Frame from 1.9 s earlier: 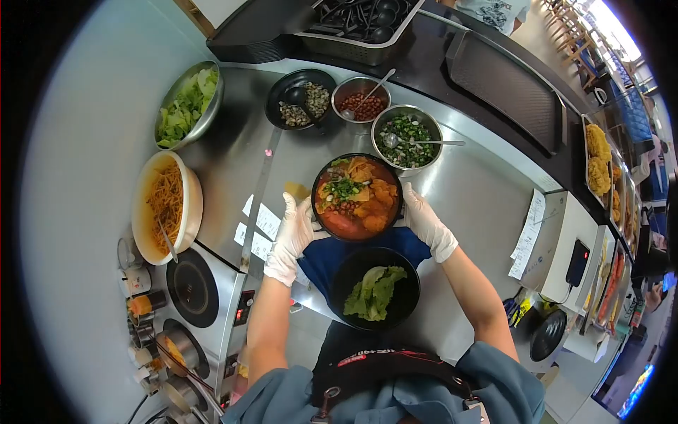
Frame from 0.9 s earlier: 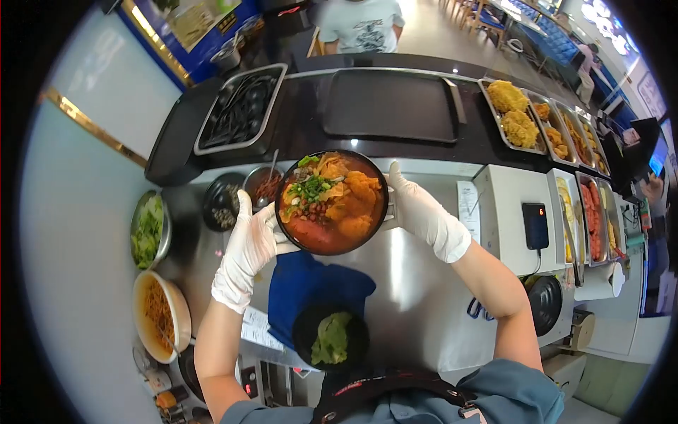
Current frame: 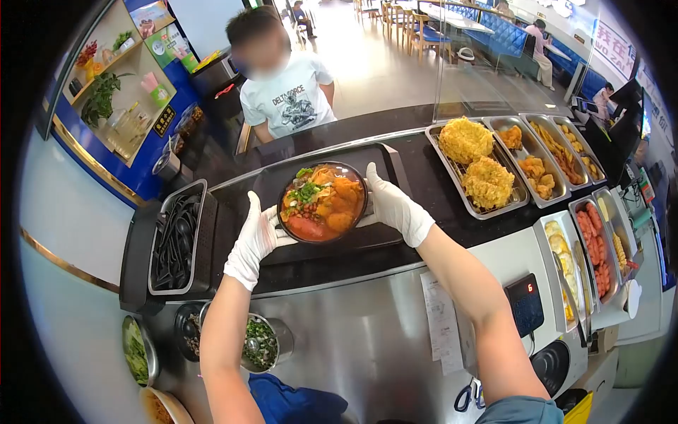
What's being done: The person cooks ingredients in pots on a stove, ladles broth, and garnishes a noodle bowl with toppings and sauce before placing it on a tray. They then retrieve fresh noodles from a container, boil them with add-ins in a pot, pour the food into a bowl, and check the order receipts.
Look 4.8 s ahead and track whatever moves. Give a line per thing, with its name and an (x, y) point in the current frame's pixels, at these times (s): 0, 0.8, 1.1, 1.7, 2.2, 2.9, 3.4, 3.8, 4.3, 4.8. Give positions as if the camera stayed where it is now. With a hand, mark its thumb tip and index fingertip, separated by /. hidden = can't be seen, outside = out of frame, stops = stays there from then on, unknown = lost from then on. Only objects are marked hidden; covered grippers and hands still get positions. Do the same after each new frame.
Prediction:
black plastic soup spoon: hidden hidden (184, 228) (143, 222) (235, 240) (331, 162) (315, 172) (333, 172) (352, 183) (349, 179)
left hand: (249, 190)/(292, 205) (177, 240)/(178, 238) (191, 235)/(190, 242) (121, 223)/(128, 232) (211, 232)/(237, 229) (243, 275)/(262, 280) (248, 278)/(264, 282) (256, 279)/(270, 282) (296, 269)/(310, 267) (269, 317)/(288, 311)
right hand: (370, 162)/(345, 183) (399, 157)/(386, 170) (373, 196)/(361, 208) (376, 233)/(367, 241) (335, 319)/(338, 266) (370, 191)/(361, 170) (344, 187)/(332, 171) (358, 189)/(353, 174) (385, 196)/(387, 183) (430, 314)/(418, 297)

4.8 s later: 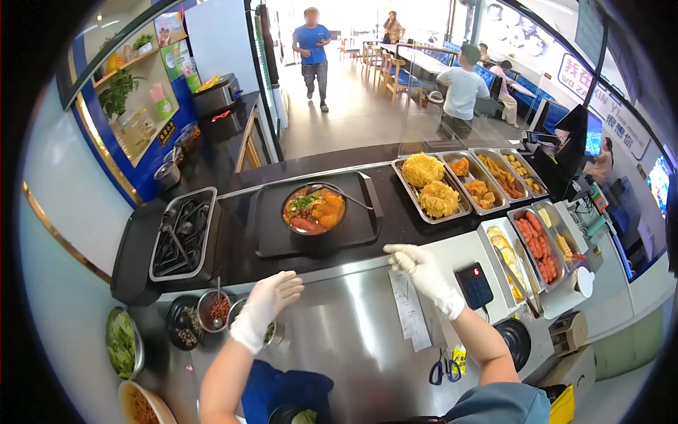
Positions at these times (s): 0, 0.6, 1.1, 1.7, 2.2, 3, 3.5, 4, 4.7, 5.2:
blue cloth: (284, 390) (284, 390) (284, 390) (276, 390) (247, 390) (256, 392) stops
right hand: (394, 257)/(387, 251) (274, 421)/(263, 415) outside (245, 367)/(245, 361) (208, 387)/(205, 385) (133, 295)/(132, 292) (137, 298)/(137, 294) outside unknown

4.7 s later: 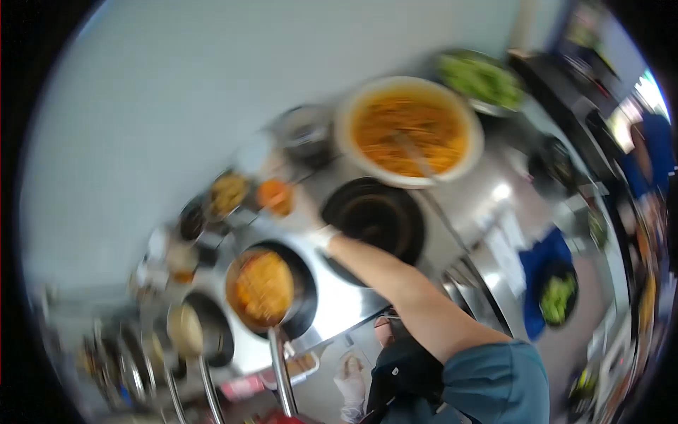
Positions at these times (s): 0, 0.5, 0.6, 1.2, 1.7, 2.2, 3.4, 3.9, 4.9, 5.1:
sauce squeeze bottle with orange cap: (278, 197) (645, 236) (655, 244) (658, 260) (660, 262) (657, 266) (645, 215) (302, 203) (271, 202) (271, 202)
left hand: (356, 360)/(356, 354) (447, 322)/(449, 314) (476, 309)/(477, 302) (560, 283)/(560, 276) (558, 280)/(559, 274) (557, 282)/(559, 275) (523, 307)/(524, 299) (372, 362)/(372, 354) (541, 268)/(540, 263) (561, 238)/(557, 234)
right hand: (270, 215)/(282, 186) (640, 252)/(649, 234) (649, 257)/(657, 248) (659, 252)/(660, 250) (662, 254)/(662, 253) (656, 264)/(658, 260) (644, 219)/(645, 202) (294, 226)/(296, 189) (610, 275)/(605, 275) (598, 291)/(593, 292)

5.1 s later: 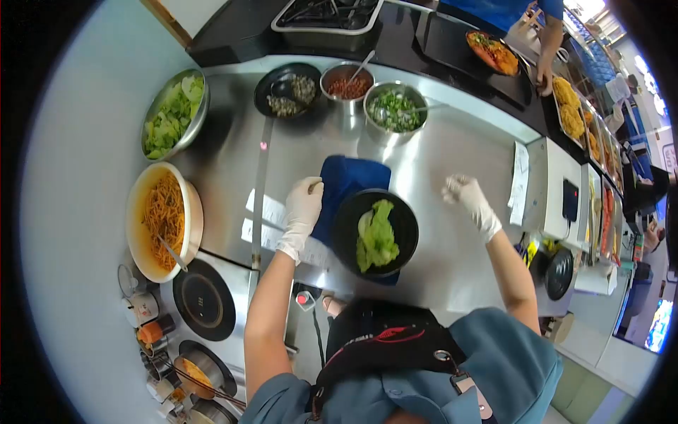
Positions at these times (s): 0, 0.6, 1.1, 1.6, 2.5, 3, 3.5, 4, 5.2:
black serving tray: (235, 26) (236, 18) (246, 11) outside (487, 75) (479, 65) (479, 65) hidden hidden
pair of long brown chopsticks: (207, 387) (207, 387) (207, 387) (207, 387) (207, 387) (207, 387) (207, 387) (207, 387) outside
left hand: (318, 184)/(316, 180) (232, 40)/(220, 58) (242, 28)/(239, 33) (215, 32)/(212, 37) (428, 58)/(416, 60) (331, 265)/(329, 260) (328, 368)/(329, 362) outside outside
right hand: (448, 177)/(445, 180) (467, 180)/(460, 181) (474, 195)/(468, 196) (479, 195)/(472, 195) (518, 112)/(521, 116) (503, 124)/(491, 123) (323, 315)/(311, 302) (215, 402)/(203, 411) outside

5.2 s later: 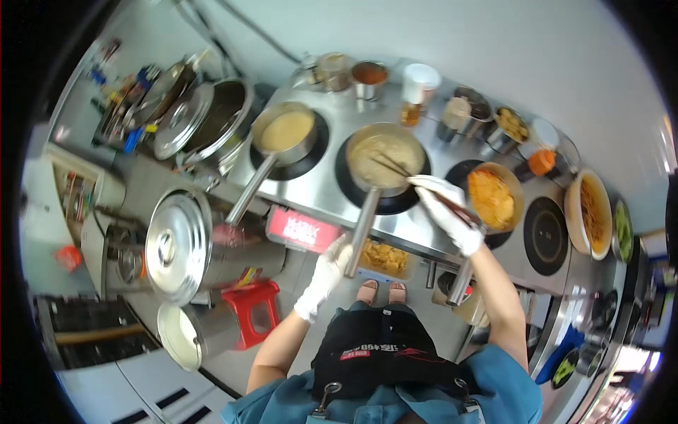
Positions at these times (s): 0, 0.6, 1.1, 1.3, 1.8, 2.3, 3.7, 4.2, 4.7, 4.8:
pair of long brown chopsticks: (427, 188) (443, 187) (496, 195) (518, 200) (500, 206) (486, 226) stops
handful of white rice noodles: hidden hidden hidden hidden hidden hidden (105, 356) (92, 376) (136, 345) (142, 342)
left hand: (344, 246)/(339, 237) (273, 203)/(286, 208) (270, 200)/(285, 206) (268, 213)/(285, 215) (323, 315)/(320, 317) (211, 344)/(209, 344) (94, 353)/(92, 346) (69, 367)/(67, 361) (120, 341)/(125, 338) (136, 337)/(139, 333)
right hand: (423, 191)/(416, 180) (498, 206)/(488, 196) (549, 239)/(542, 226) (553, 257)/(552, 245) (491, 249)/(491, 230) (512, 274)/(523, 260) (155, 344)/(146, 328) (126, 370)/(105, 333) (154, 340)/(156, 337) (149, 343)/(153, 340)

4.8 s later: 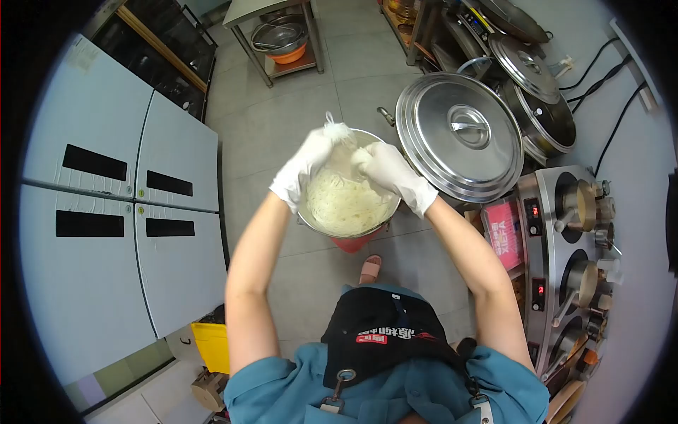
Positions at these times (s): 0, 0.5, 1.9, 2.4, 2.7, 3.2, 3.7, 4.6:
handful of white rice noodles: (341, 146) (343, 134) (293, 100) (345, 115) (362, 77) (565, 61) (650, 196) (597, 216)
left hand: (346, 132)/(353, 134) (354, 152)/(357, 134) (292, 67)/(298, 68) (370, 136)/(368, 121) (372, 80)/(376, 60) (607, 45)/(587, 27) (662, 189)/(663, 183) (601, 225)/(602, 219)
right hand: (360, 167)/(363, 167) (359, 142)/(364, 135) (346, 154)/(346, 151) (345, 117)/(351, 119) (400, 166)/(406, 128) (513, 164)/(496, 175) (650, 210)/(645, 209) (597, 223)/(593, 221)

